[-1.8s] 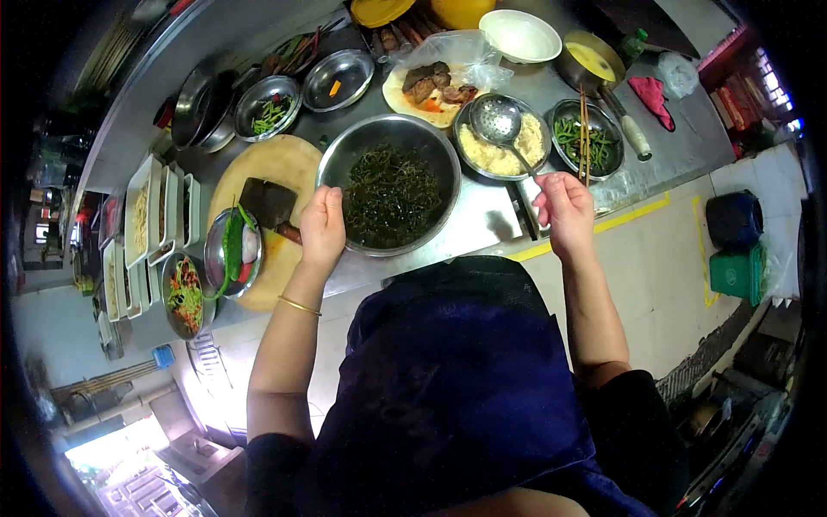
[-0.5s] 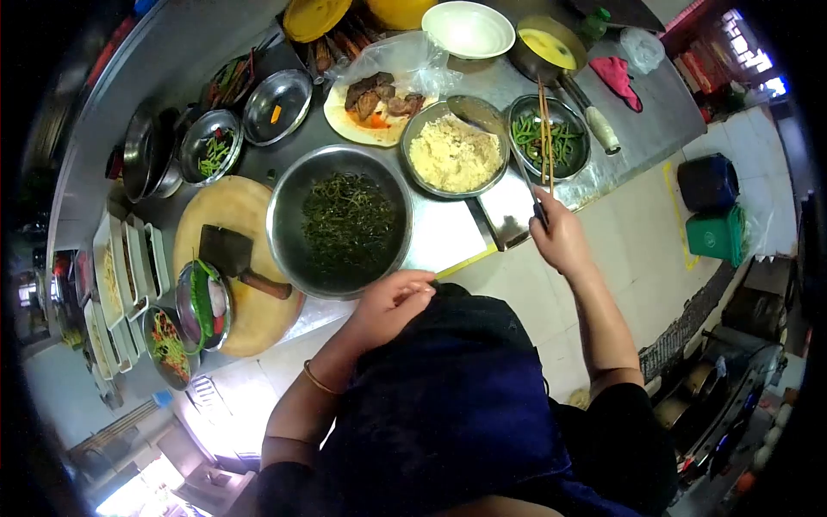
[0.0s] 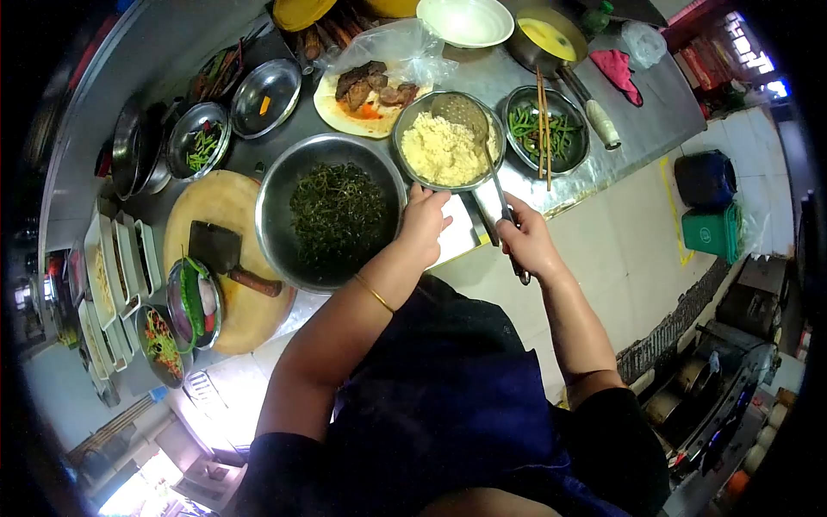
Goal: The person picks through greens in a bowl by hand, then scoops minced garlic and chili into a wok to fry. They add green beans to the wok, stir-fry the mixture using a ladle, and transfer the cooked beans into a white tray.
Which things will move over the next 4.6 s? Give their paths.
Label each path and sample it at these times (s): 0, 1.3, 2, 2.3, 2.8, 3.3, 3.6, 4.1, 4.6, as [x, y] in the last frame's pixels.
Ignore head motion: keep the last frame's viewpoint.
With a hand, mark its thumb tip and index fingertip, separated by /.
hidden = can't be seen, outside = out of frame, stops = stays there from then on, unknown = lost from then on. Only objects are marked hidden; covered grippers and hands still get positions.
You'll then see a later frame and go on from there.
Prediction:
perforated steel ladle with dark handle: [491, 165] [371, 166] [301, 510] outside [324, 510] [362, 503] [369, 498] [375, 506] outside
scoop of minced garlic: hidden [362, 115] [290, 501] outside [336, 508] [373, 499] [380, 495] [385, 503] [389, 516]
left hand: [448, 195]/[425, 181] [345, 308]/[362, 300] [345, 498]/[343, 492] outside outside/[391, 516] [400, 501]/[401, 505] [396, 496]/[394, 500] [401, 493]/[401, 496] [400, 514]/[403, 514]
right hand: [501, 224]/[498, 196] [470, 226]/[447, 199] [320, 502]/[319, 494] [319, 516]/[320, 510] [317, 501]/[320, 499] [361, 495]/[361, 491] [370, 493]/[369, 488] [374, 499]/[374, 495] [384, 508]/[386, 504]

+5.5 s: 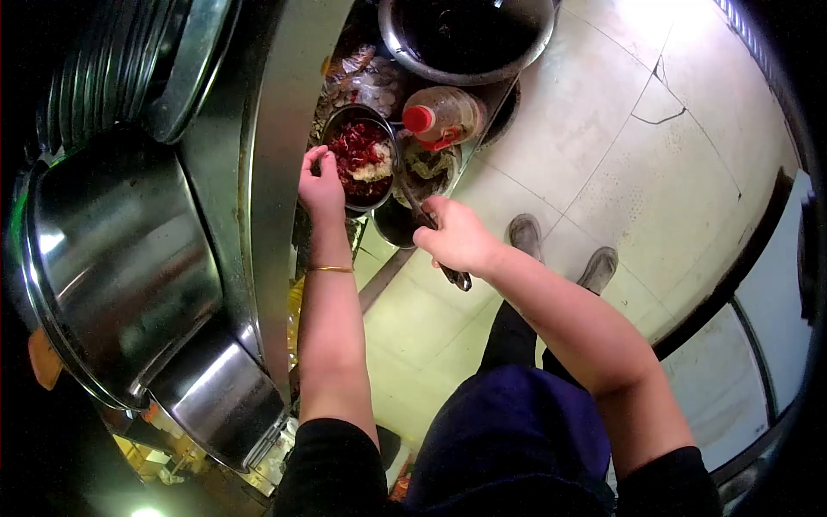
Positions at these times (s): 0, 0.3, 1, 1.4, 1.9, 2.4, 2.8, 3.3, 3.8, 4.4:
perforated steel ladle with dark handle: [403, 187] [407, 182] [498, 304] [526, 494] outside [337, 506] [300, 496] [259, 460] [216, 402] [196, 385]
large steel strainer with handle: hidden hidden hidden hidden [144, 308] [144, 308] [144, 308] [144, 308] [138, 305] [147, 363]
batch of green beans: hidden hidden hidden hidden [145, 302] [145, 302] [145, 302] [145, 302] [141, 300] [150, 360]
scoop of minced garlic: [373, 168] [380, 166] [452, 280] [489, 482] outside [338, 507] [301, 496] [249, 453] [206, 385] [189, 372]
handful of dried red chilies: [357, 145] [356, 149] [431, 244] [471, 472] outside [329, 506] [294, 493] [241, 450] [197, 378] [179, 365]
left hand: [328, 150]/[325, 147] [300, 154]/[304, 156] [385, 307]/[334, 291] [497, 463]/[470, 463] [494, 493]/[491, 491] [418, 490]/[420, 484] [415, 482]/[418, 478] [288, 450]/[292, 445] [170, 347]/[177, 345] [181, 402]/[183, 393]
right hand: [421, 234]/[427, 226] [431, 237]/[436, 225] [571, 374]/[558, 356] outside/[576, 512] outside [341, 516]/[345, 508] [302, 502]/[305, 496] [275, 477]/[274, 469] [233, 432]/[234, 420] [212, 417]/[211, 405]

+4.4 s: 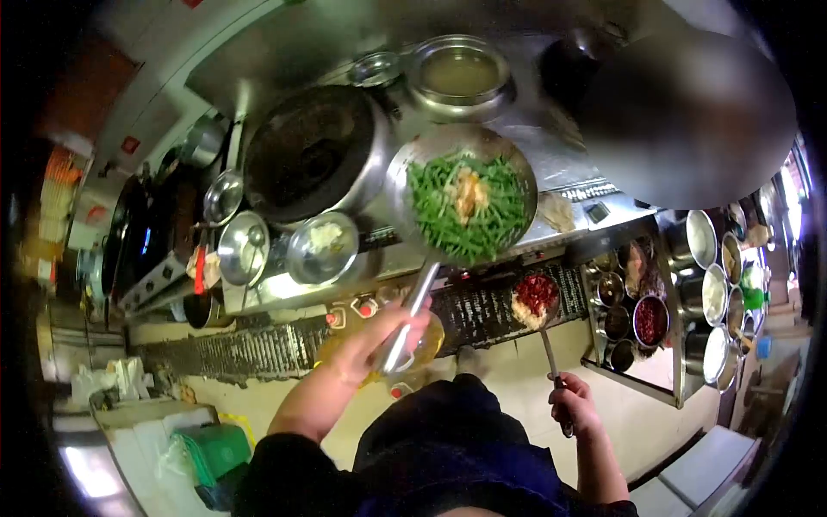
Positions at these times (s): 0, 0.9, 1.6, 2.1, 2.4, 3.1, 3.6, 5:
perforated steel ladle with dark handle: [545, 340] [206, 460] [86, 330] [90, 276] [94, 288] [100, 273] stops
large steel strainer with handle: [461, 198] [184, 511] [123, 426] [98, 350] [95, 335] [93, 337] [91, 338] [73, 305]
batch of green beans: [467, 204] [191, 507] [131, 425] [108, 347] [106, 332] [106, 332] [106, 333] [88, 283]
scoop of minced garlic: [526, 311] [194, 460] [82, 330] [96, 294] stops
handful of dried red chilies: [536, 292] [185, 453] [76, 323] [94, 298] stops
left hand: [420, 318]/[428, 307] outside [146, 459]/[150, 452] [113, 393]/[116, 385] [107, 377]/[110, 369] [108, 377]/[110, 370] [107, 378]/[109, 370] [84, 339]/[87, 331]
right hand: [555, 397]/[551, 380] [215, 468]/[218, 464] [94, 340]/[95, 336] [99, 291]/[98, 280] [99, 305]/[100, 294] [105, 285]/[106, 277] stops

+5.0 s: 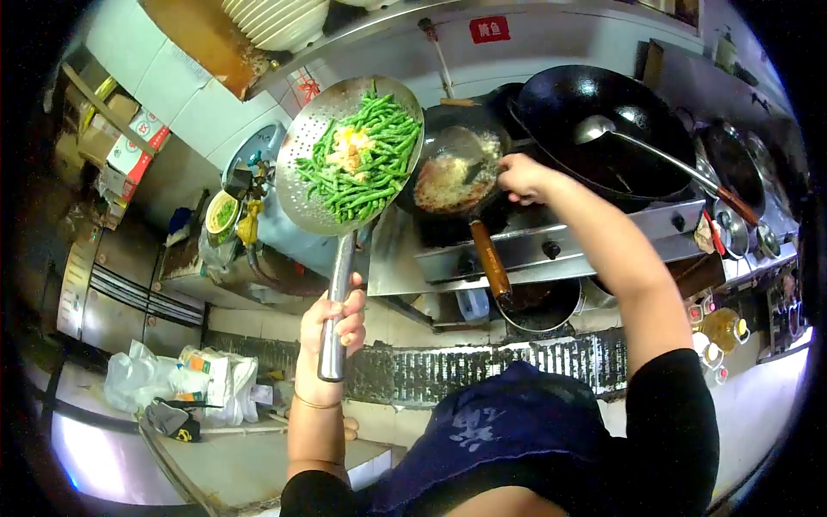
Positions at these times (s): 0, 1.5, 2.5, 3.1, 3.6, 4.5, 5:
perforated steel ladle with dark handle: [478, 158] [494, 148] [451, 119] [771, 200] hidden hidden [528, 161]
large steel strainer with handle: [350, 156] [369, 141] [399, 95] [611, 86] [790, 227] [735, 222] [735, 222]
batch of green beans: [359, 155] [362, 153] [443, 176] stops
left hand: [333, 298]/[356, 272] [352, 278]/[360, 256] [384, 247]/[369, 220] [578, 297]/[603, 249] [781, 266]/[784, 270] [683, 285]/[686, 301] [466, 250]/[487, 242]
right hand: [501, 184]/[490, 174] [523, 184]/[515, 164] [494, 189]/[483, 155] [733, 275]/[750, 252] unknown

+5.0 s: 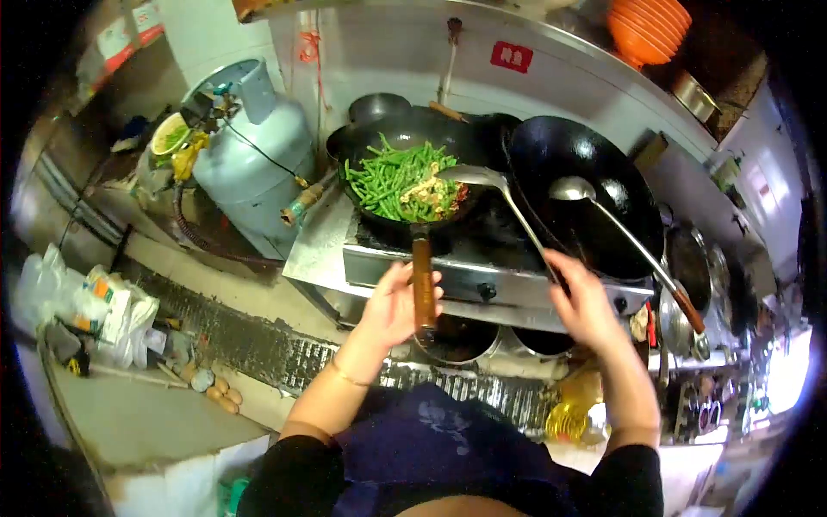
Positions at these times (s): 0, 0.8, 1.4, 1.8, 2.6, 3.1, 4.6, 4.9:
perforated steel ladle with dark handle: [509, 202] [427, 171] [470, 197] [471, 152] [473, 203] [477, 150] [449, 158] [395, 180]
small black wok with wooden handle: [412, 168] [416, 180] [423, 181] stops
left hand: [404, 272]/[429, 269] [356, 279]/[379, 269] [353, 260]/[379, 269] [353, 263]/[378, 270] [355, 262]/[378, 269] stops
right hand: [562, 292]/[556, 258] [451, 200]/[446, 176] [540, 239]/[515, 214] [475, 194]/[478, 176] [547, 259]/[517, 225] [479, 201]/[481, 178] [450, 183]/[453, 165] [465, 220]/[436, 193]

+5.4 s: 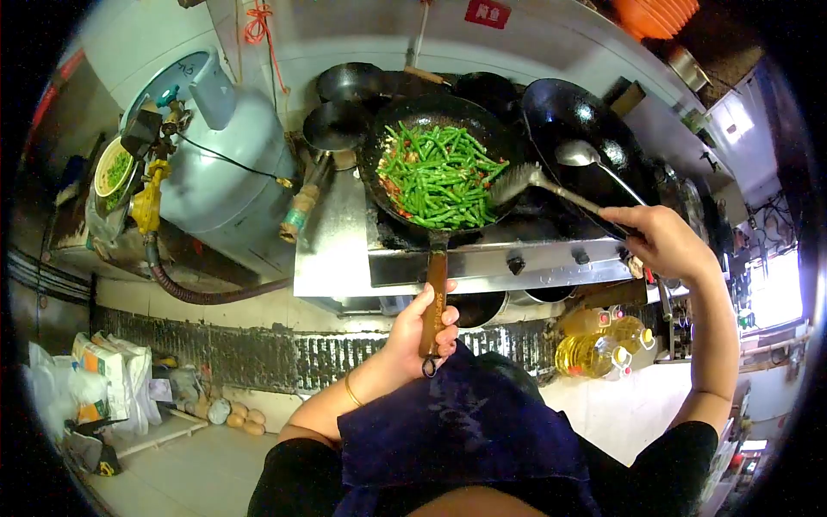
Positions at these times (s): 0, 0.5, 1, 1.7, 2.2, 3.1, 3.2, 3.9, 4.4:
perforated steel ladle with dark handle: [553, 187] [517, 128] [462, 171] [512, 168] [504, 189] [508, 152] [487, 168] [442, 184] [442, 163]
batch of green beans: [439, 176] [423, 169] [425, 184] [423, 170] [421, 170] [437, 170] [437, 169] [440, 166] [447, 167]
right hand: [627, 243]/[600, 214] [558, 181]/[541, 156] [553, 211]/[519, 185] [579, 216]/[557, 190] [580, 254]/[557, 223] [547, 215]/[535, 185] [539, 226]/[524, 195] [523, 213]/[489, 192] [529, 198]/[493, 176]

